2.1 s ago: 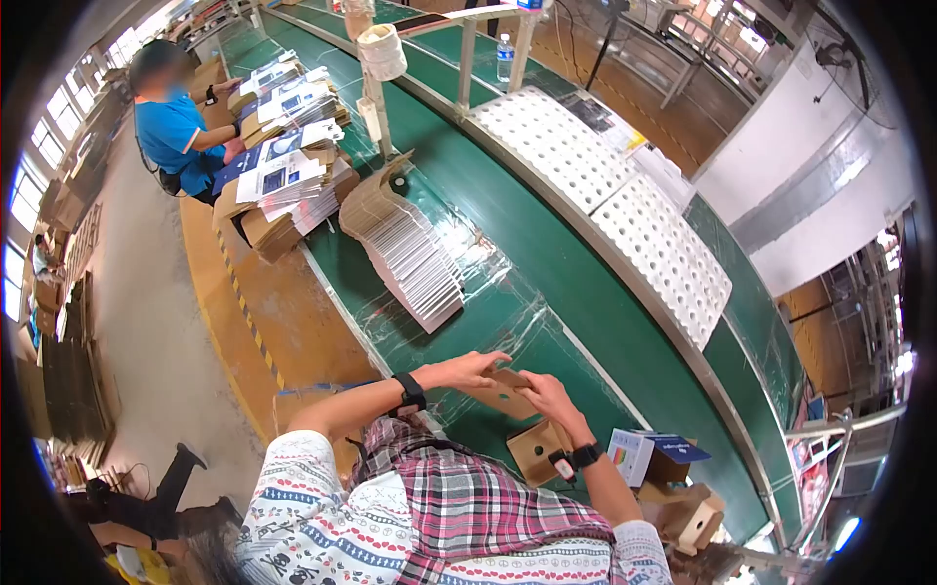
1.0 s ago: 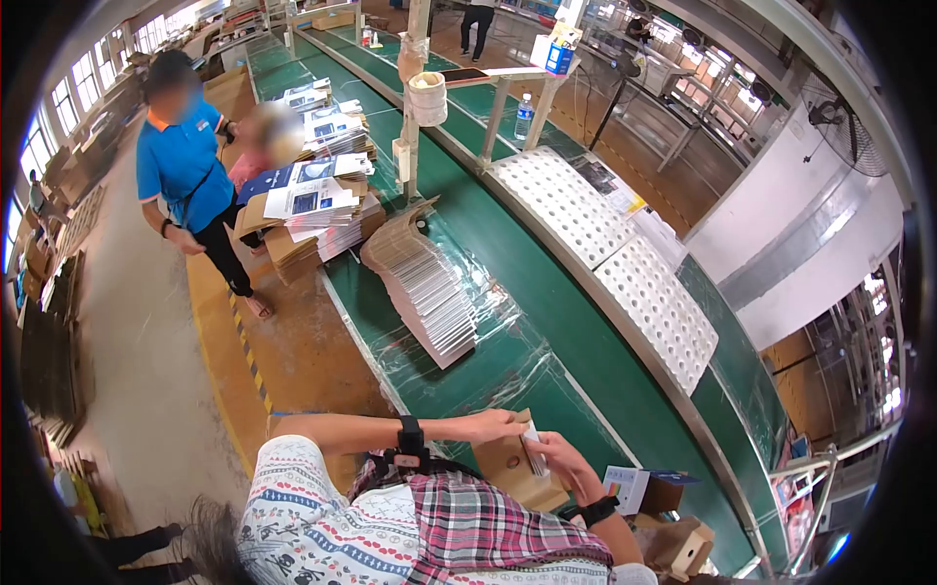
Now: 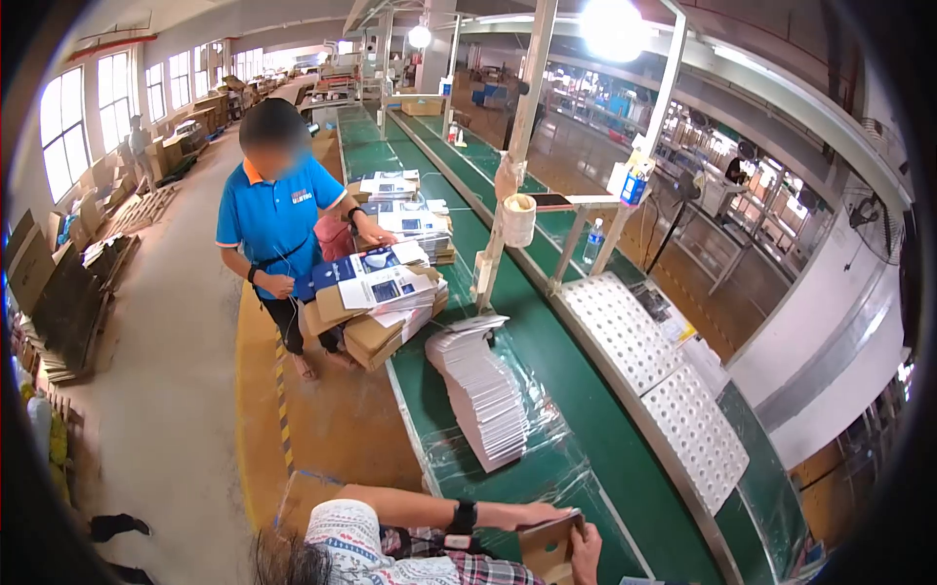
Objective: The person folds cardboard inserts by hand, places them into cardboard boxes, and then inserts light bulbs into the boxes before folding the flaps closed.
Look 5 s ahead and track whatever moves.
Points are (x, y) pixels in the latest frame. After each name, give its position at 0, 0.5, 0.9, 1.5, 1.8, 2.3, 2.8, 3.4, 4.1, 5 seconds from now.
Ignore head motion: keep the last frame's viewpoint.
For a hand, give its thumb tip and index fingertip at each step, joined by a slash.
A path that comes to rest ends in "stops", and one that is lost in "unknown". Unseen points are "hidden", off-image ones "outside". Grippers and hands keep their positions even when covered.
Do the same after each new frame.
brown cardboard insert with hole: (550, 547) (540, 547) (561, 502) (551, 499) (548, 518) (546, 567) outside outside stops
brown cardboard insert with hole: hidden hidden hidden hidden hidden hidden hidden hidden (508, 445) (564, 515)
left hand: (570, 507)/(567, 528) (550, 523)/(551, 515) (542, 485)/(545, 472) (538, 489)/(549, 478) (537, 509)/(551, 502) (553, 533)/(548, 548) (560, 566)/(543, 572) (504, 497)/(519, 478) (498, 463)/(520, 441) (543, 510)/(569, 491)
right hand: (574, 526)/(573, 532) (559, 531)/(565, 532) (587, 515)/(583, 503) (573, 509)/(562, 501) (570, 530)/(561, 529) (573, 575)/(575, 570) outside outside/(609, 582) (596, 557)/(613, 541) (581, 533)/(582, 523)

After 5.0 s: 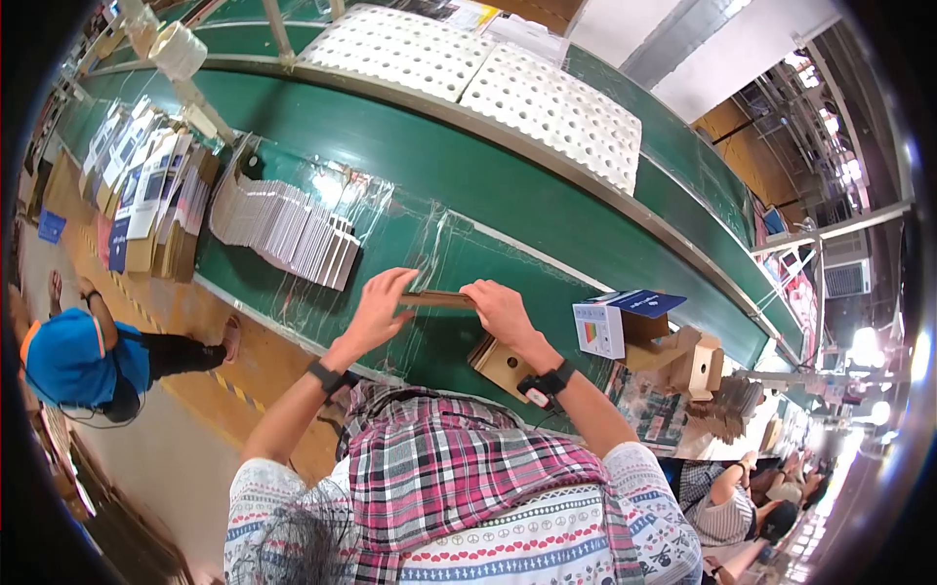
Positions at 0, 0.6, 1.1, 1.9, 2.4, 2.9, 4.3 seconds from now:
brown cardboard insert with hole: (438, 300) (436, 345) (439, 351) (445, 341) (477, 354) (475, 320) (476, 328)
left hand: (410, 309)/(417, 273) (414, 324)/(421, 315) (417, 326)/(424, 322) (428, 310)/(439, 302) (464, 313)/(472, 313) (448, 287)/(449, 271) (456, 310)/(459, 301)
right hand: (475, 305)/(467, 294) (465, 323)/(456, 320) (454, 326)/(452, 318) (466, 333)/(475, 316) (502, 327)/(500, 318) (514, 309)/(521, 288) (540, 345)/(508, 327)

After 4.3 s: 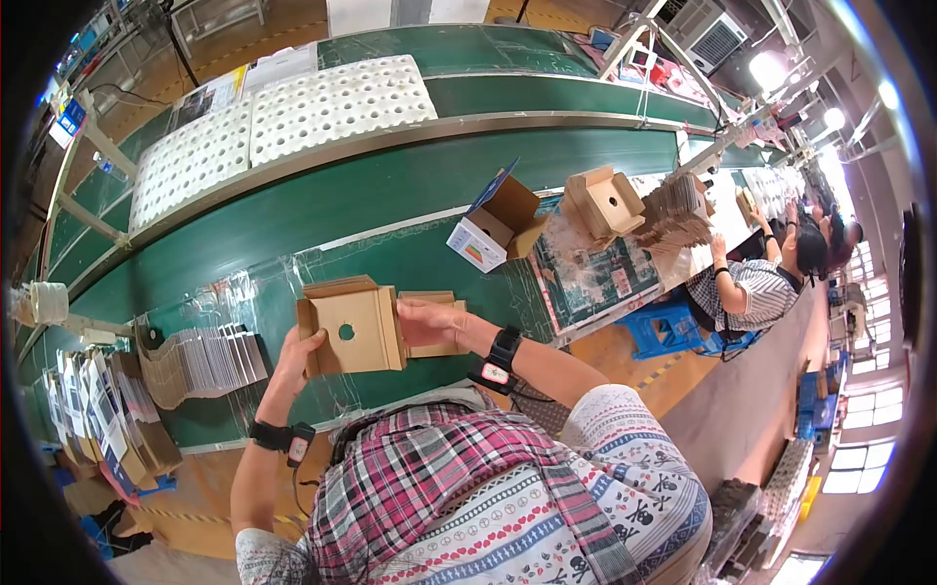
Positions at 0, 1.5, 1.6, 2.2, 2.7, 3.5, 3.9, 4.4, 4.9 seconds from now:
brown cardboard insert with hole: (348, 331) (427, 324) stops
brown cardboard insert with hole: hidden (249, 353) (248, 353) (246, 328) (317, 330) (334, 349) (350, 361) (357, 366) (362, 377)
left hand: (321, 330)/(325, 320) (275, 370)/(249, 351) (271, 369)/(246, 351) (247, 365)/(236, 334) (311, 347)/(306, 328) (306, 342)/(318, 338) (325, 351)/(331, 344) (327, 350)/(327, 347) (339, 353)/(329, 349)
right hand: (397, 306)/(370, 311) (424, 292)/(412, 276) (421, 295)/(408, 281) (346, 296)/(334, 282) (334, 311)/(321, 313) (323, 309)/(318, 313) (341, 332)/(350, 336) (348, 339)/(350, 330) (353, 347)/(353, 339)

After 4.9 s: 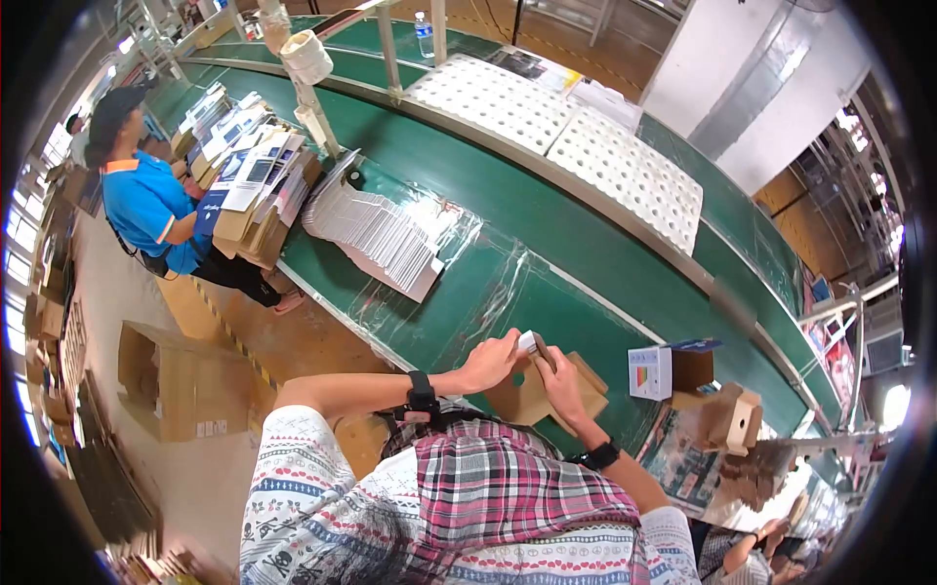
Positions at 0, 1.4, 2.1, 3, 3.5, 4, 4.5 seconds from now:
brown cardboard insert with hole: (521, 383) (556, 396) (564, 398) (642, 455) hidden hidden hidden
left hand: (522, 353)/(514, 341) (542, 387)/(550, 372) (549, 383)/(547, 358) (349, 206)/(351, 200) (240, 178)/(234, 179) (220, 175)/(218, 174) (212, 173)/(210, 175)
right hand: (538, 359)/(540, 354) (578, 405)/(575, 404) (575, 409)/(589, 411) (604, 468)/(612, 455) (346, 237)/(344, 227) (310, 211)/(311, 208) (291, 203)/(294, 209)

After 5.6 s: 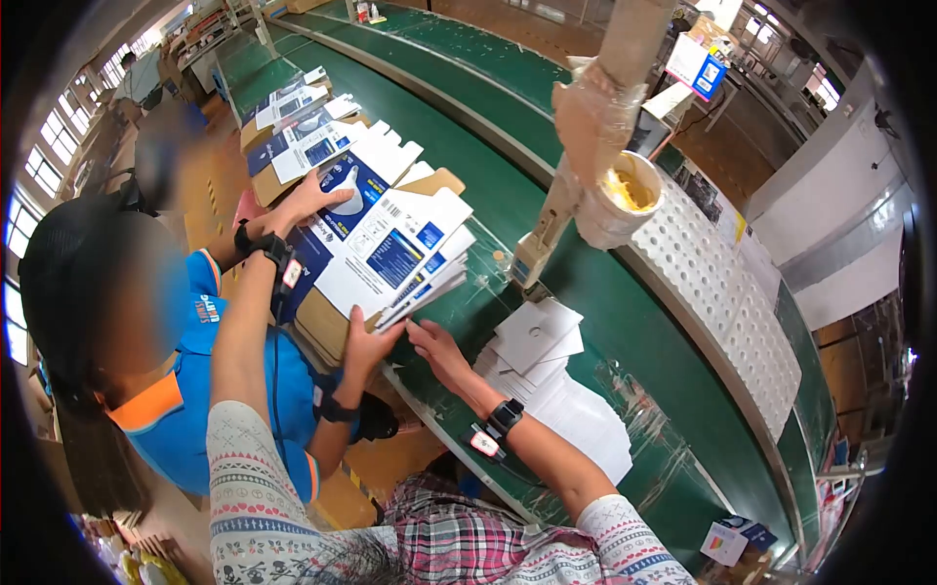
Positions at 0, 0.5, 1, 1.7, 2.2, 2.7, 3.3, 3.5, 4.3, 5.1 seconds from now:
stack of flat blue and white bulb boxes: (376, 246) (422, 302) (633, 375) (668, 515) (680, 512) stops
brown cardboard insert with hole: hidden hidden hidden hidden (638, 495) (631, 489) (653, 493) (690, 514) outside outside
left hand: (351, 190)/(330, 173) (373, 234)/(376, 225) (673, 375)/(665, 352) (676, 510)/(668, 490) (614, 532)/(629, 512) (601, 518)/(615, 498) (615, 526)/(630, 502) (655, 525)/(677, 505) (670, 571)/(670, 561) outside
right hand: (412, 327)/(416, 324) (435, 388)/(437, 371) (727, 527)/(738, 477) (704, 518)/(700, 511) (669, 522)/(670, 509) (625, 470)/(610, 475) (645, 485)/(635, 491) (668, 516)/(663, 517) (683, 579)/(674, 570) outside

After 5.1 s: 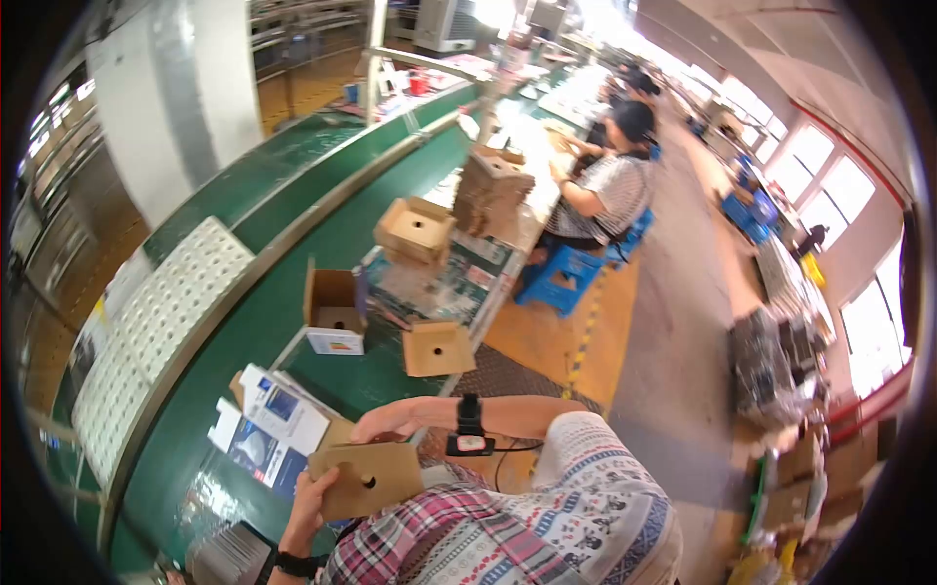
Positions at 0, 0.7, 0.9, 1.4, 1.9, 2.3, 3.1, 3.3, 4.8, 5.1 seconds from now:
brown cardboard insert with hole: (367, 478) (304, 486) (303, 478) (327, 459) (302, 427) (289, 418) (384, 407) (430, 354) hidden hidden
left hand: (335, 470)/(338, 458) (290, 484)/(282, 474) (259, 471)/(274, 460) (301, 455)/(300, 442) (300, 452)/(288, 429) (277, 453)/(270, 429) (354, 430)/(360, 428) (348, 431)/(352, 428) (274, 581)/(272, 576) (277, 581)/(275, 576)
right hand: (355, 444)/(361, 457) (302, 459)/(299, 450) (295, 448)/(286, 440) (314, 436)/(303, 425) (331, 411)/(330, 399) (319, 384)/(302, 397) (398, 385)/(396, 379) (442, 339)/(439, 333) unknown

